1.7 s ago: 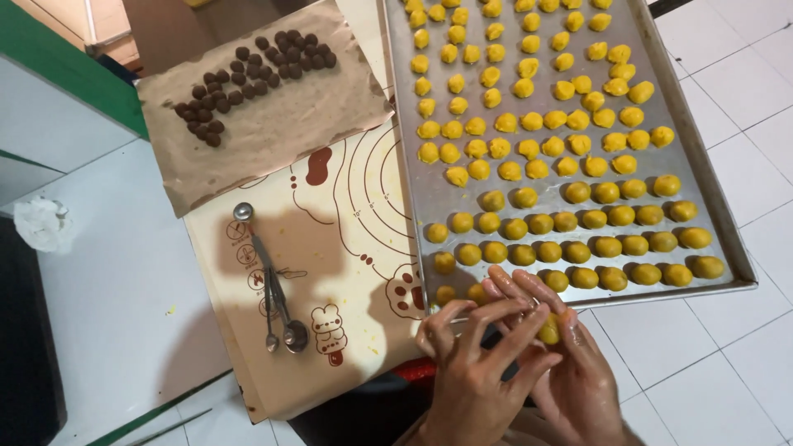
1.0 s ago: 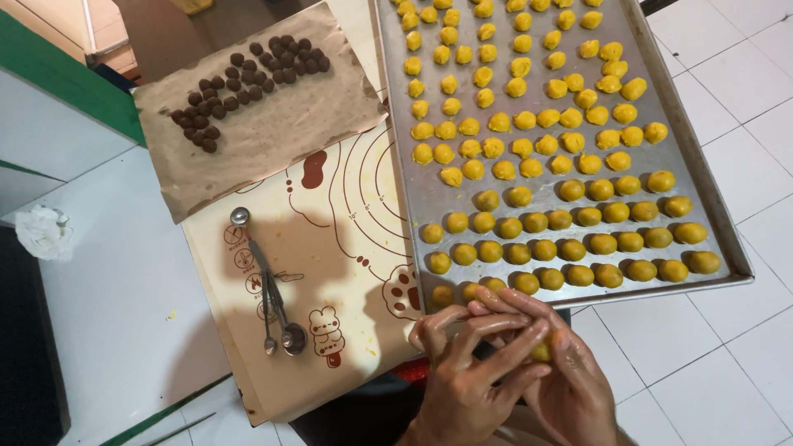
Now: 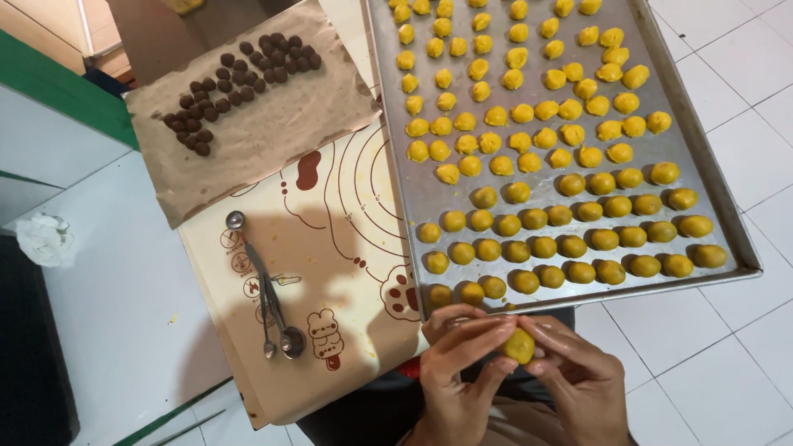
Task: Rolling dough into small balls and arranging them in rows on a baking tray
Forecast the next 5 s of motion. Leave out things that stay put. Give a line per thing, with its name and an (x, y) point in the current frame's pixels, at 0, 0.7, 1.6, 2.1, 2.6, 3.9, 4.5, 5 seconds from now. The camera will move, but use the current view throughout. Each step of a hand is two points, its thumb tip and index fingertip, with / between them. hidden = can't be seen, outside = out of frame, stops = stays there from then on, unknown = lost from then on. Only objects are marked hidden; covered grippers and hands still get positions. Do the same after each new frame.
yellow dough ball: (518, 346) (505, 344) (495, 364) (490, 352) (495, 353) (600, 238) (599, 167) (673, 154)
left hand: (514, 356)/(512, 327) (514, 359)/(509, 330) (512, 369)/(508, 346) (507, 361)/(507, 341) (508, 372)/(504, 333) (523, 304)/(513, 262) (519, 231)/(517, 215) (519, 231)/(508, 213)
right hand: (528, 364)/(524, 324) (531, 360)/(522, 325) (521, 360)/(486, 328) (519, 359)/(495, 330) (516, 352)/(478, 351) (554, 279)/(553, 255) (541, 205)/(544, 190) (588, 195)/(585, 182)

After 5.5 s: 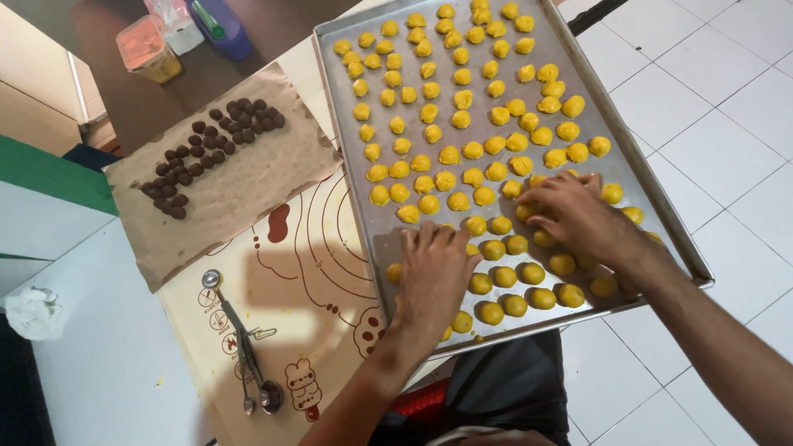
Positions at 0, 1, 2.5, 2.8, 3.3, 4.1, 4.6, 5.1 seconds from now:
yellow dough ball: hidden hidden (445, 378) (442, 389) (437, 367) (403, 394) (407, 393) (398, 399)
left hand: (481, 256)/(469, 237) (452, 263)/(464, 240) (453, 387)/(450, 360) (446, 386)/(447, 365) (392, 403)/(395, 330) (329, 383)/(382, 310) (350, 384)/(400, 329) (355, 375)/(389, 317)
right hand: (526, 223)/(523, 204) (535, 228)/(527, 203) (443, 379)/(417, 360) (439, 392)/(412, 377) (428, 377)/(409, 347) (388, 435)/(375, 355) (382, 420)/(374, 326) (375, 428)/(362, 338)

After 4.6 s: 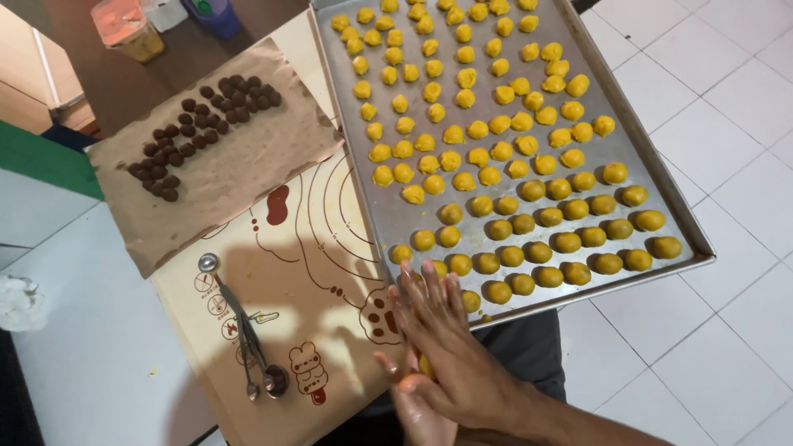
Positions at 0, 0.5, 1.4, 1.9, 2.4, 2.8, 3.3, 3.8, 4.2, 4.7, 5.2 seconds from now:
yellow dough ball: (425, 365) (418, 370) (414, 369) (422, 362) (428, 355) (427, 350) (420, 351) (412, 352) (405, 353) hidden hidden
left hand: (362, 361)/(411, 306) (368, 351)/(401, 294) (363, 350)/(411, 291) (383, 318)/(444, 273) (385, 322)/(439, 271) (381, 335)/(410, 275) (388, 322)/(429, 312) (392, 353)/(412, 270) (385, 310)/(429, 267) (397, 310)/(439, 271) (378, 319)/(431, 268)
right hand: (403, 391)/(391, 298) (398, 398)/(379, 311) (387, 392)/(377, 295) (403, 373)/(383, 290) (398, 379)/(379, 297) (410, 410)/(384, 323) (388, 381)/(366, 288) (377, 380)/(353, 288) (379, 390)/(354, 295) (374, 387)/(349, 305) (372, 432)/(345, 327)

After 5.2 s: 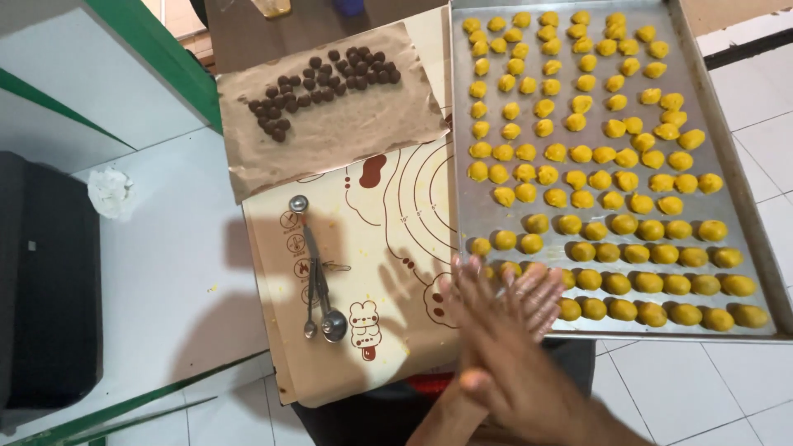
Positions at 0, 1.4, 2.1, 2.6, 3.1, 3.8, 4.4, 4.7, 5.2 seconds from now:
yellow dough ball: hidden (550, 330) (559, 321) (569, 317) (586, 285) (557, 247) stops
left hand: (470, 290)/(525, 261) (543, 332)/(565, 307) (571, 335)/(582, 294) (578, 316)/(592, 293) (587, 305)/(600, 259) (539, 251)/(529, 227) (554, 229)/(534, 209) (552, 227)/(530, 215) (526, 240)/(527, 207)
right hand: (469, 381)/(448, 286) (538, 349)/(525, 273) (568, 330)/(533, 312) (562, 340)/(548, 299) (581, 299)/(574, 275) (552, 261)/(556, 246) (577, 233)/(570, 220) (562, 235)/(563, 219) (589, 244)/(579, 217)

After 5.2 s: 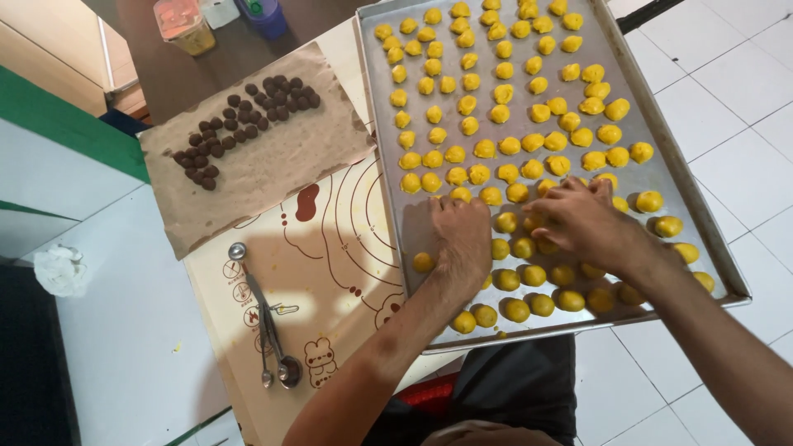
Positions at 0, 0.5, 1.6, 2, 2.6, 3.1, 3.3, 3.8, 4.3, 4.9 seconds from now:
yellow dough ball: (498, 249) (498, 249) (498, 249) (498, 249) (498, 249) (498, 249) (498, 249) (498, 249) (471, 249) (472, 246)
left hand: (476, 243)/(471, 210) (496, 230)/(500, 207) (517, 230)/(506, 211) (503, 228)/(506, 212) (515, 229)/(509, 204) (475, 231)/(476, 211) (485, 232)/(473, 211) (446, 242)/(442, 224) (458, 258)/(444, 240) (417, 262)/(421, 243)
right hand: (534, 239)/(521, 213) (534, 229)/(524, 211) (553, 229)/(544, 209) (567, 229)/(556, 209) (558, 227)/(531, 208) (564, 227)/(553, 204) (567, 231)/(559, 209) (540, 253)/(522, 227) (478, 264)/(471, 250) (472, 263)/(467, 245)

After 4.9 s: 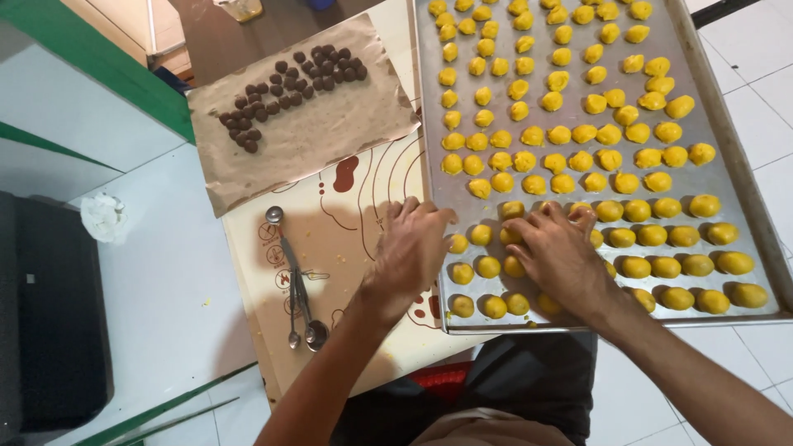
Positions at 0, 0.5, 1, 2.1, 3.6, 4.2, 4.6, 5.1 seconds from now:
yellow dough ball: (509, 234) hidden hidden (537, 238) (537, 238) hidden hidden hidden
left hand: (452, 244)/(458, 225) (441, 251)/(448, 224) (462, 255)/(454, 228) (500, 247)/(487, 219) (531, 242)/(511, 208) (538, 256)/(540, 230) (525, 241)/(540, 216) (521, 246)/(541, 219)
right hand: (507, 250)/(504, 233) (499, 255)/(476, 236) (486, 252)/(479, 237) (586, 264)/(576, 236) (572, 252)/(559, 238) (563, 252)/(563, 240) (588, 282)/(570, 258) (577, 289)/(569, 271)

